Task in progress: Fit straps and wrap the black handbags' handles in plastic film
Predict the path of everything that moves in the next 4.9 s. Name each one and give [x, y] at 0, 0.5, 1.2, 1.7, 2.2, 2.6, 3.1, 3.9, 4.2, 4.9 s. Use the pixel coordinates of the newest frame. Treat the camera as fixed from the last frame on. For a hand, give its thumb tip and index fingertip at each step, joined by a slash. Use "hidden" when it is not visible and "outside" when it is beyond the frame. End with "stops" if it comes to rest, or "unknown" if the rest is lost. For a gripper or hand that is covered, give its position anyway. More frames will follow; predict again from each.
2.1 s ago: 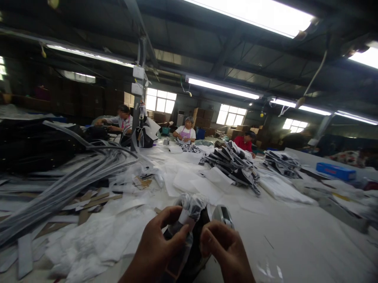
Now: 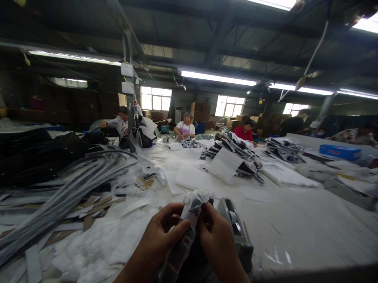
black handbag with film-wrapped handle: [190, 245] [191, 235] [197, 202] [198, 212] [198, 221] stops
brown hang tag with string: hidden hidden [148, 181] [155, 182] [163, 185] [141, 182] [150, 197] [126, 242] outside outside
left hand: [190, 221]/[188, 209] [181, 218]/[183, 206] [149, 185]/[149, 184] [154, 178]/[154, 176] [151, 162]/[151, 162] [148, 167]/[148, 166] [155, 159]/[153, 162] [125, 196]/[128, 194] [125, 258]/[134, 249] [129, 246]/[132, 251]
right hand: [196, 216]/[193, 208] [202, 187]/[201, 181] [209, 191]/[208, 189] unknown

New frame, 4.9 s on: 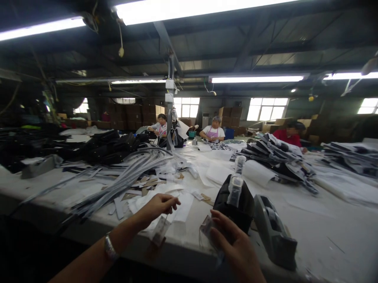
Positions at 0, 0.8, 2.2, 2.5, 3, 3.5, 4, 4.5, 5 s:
brown hang tag with string: [156, 242] [225, 245] outside outside [238, 282] [260, 231] [256, 224] [253, 218] [249, 212]
left hand: [181, 198]/[181, 206] [227, 242]/[227, 245] [262, 255]/[259, 271] [251, 248]/[247, 260] [249, 243]/[245, 255] [232, 204]/[230, 203] [243, 201]/[242, 200] [227, 190]/[226, 185] [226, 199]/[226, 191]
right hand: [211, 229]/[211, 213] [233, 236]/[231, 222] outside/[242, 239] [251, 281]/[240, 280] outside/[226, 270] [256, 219]/[249, 221] [240, 198]/[235, 201] [244, 198]/[236, 194] [259, 225]/[250, 212]

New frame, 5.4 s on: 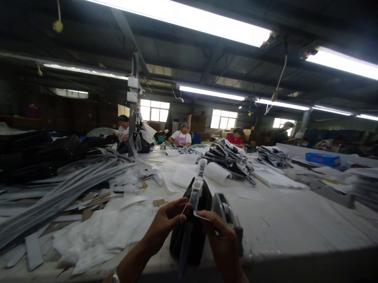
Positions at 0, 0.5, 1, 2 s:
brown hang tag with string: [204, 219] [190, 212] [189, 215] hidden
left hand: [187, 215]/[186, 199] [189, 214]/[188, 199] [183, 220]/[189, 204] [202, 268]/[213, 264]
right hand: [203, 220]/[197, 216] [196, 214]/[187, 212] [194, 213]/[187, 205] [187, 209]/[185, 220]

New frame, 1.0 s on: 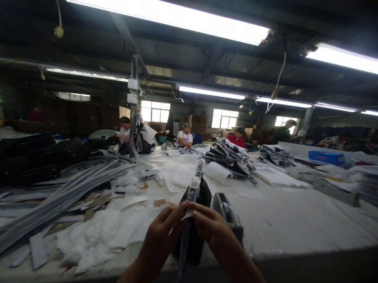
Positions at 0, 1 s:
left hand: [182, 219]/[188, 203] [202, 267]/[213, 263]
right hand: [193, 212]/[187, 205] [186, 208]/[184, 219]

